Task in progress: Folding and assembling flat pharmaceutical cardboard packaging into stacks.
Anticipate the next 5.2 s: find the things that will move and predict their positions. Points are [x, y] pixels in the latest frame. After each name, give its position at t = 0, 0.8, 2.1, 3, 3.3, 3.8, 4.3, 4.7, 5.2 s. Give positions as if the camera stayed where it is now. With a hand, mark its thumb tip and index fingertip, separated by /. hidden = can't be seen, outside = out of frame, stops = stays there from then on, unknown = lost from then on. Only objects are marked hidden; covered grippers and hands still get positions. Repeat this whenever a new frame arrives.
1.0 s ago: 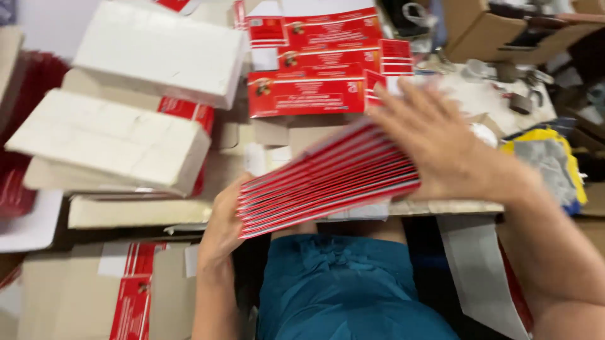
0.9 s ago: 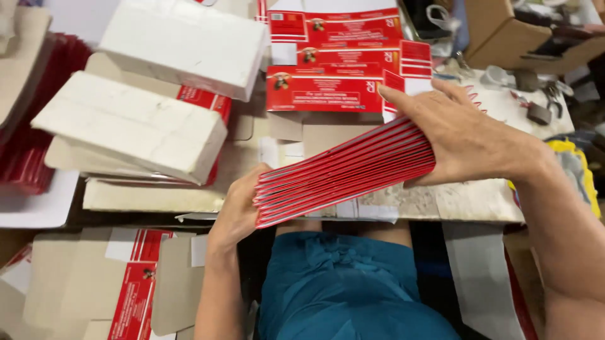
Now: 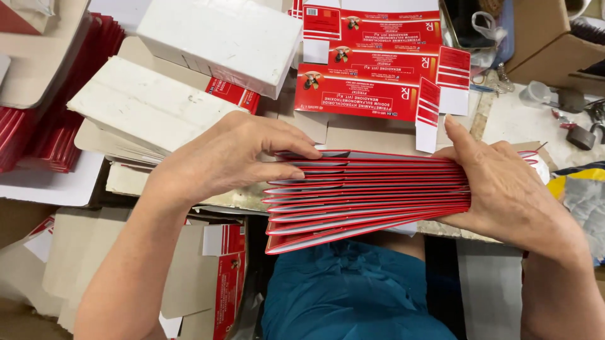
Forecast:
stack of folded red cartons: [378, 195] [378, 199] [379, 188] [379, 196] [381, 185] [380, 189] [377, 182] [372, 190] [378, 189]
yellow and gray cloth pad: [583, 206] [583, 206] [583, 206] [583, 206] [583, 206] [583, 206] [583, 206] [596, 221] outside
left hand: [300, 175]/[314, 149] [307, 121]/[294, 117] [312, 254]/[266, 194] [321, 242]/[275, 155] [315, 217]/[300, 170] [305, 224]/[236, 128] [393, 227]/[413, 132] [373, 229]/[439, 173] [390, 221]/[424, 165]
right hand: [429, 219]/[453, 118] [431, 216]/[456, 121] [434, 205]/[480, 100] [440, 207]/[474, 109] [471, 217]/[490, 118] [473, 234]/[577, 136] [470, 224]/[572, 141] [544, 225]/outside [601, 231]/outside

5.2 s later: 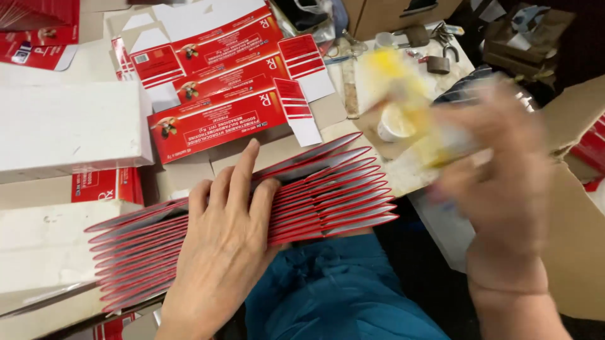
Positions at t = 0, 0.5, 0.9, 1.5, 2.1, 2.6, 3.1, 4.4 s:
stack of folded red cartons: [244, 219] [241, 227] [236, 231] [232, 220] [259, 231] [291, 99] [232, 137] [287, 236]
yellow and gray cloth pad: [418, 109] [358, 147] [337, 156] [452, 128] stops
left hand: [278, 239]/[271, 177] [260, 222]/[267, 192] [268, 252]/[268, 199] [242, 224]/[263, 165] [217, 280]/[201, 234] [54, 274]/[9, 254] [256, 288]/[229, 235] [267, 269]/[239, 224]
right hand: [446, 161]/[451, 105] [380, 172]/[346, 123] [372, 180]/[333, 156] [408, 160]/[464, 63] [319, 218]/[255, 167] [349, 138]/[367, 77] [276, 180]/[278, 146] [331, 224]/[271, 153]

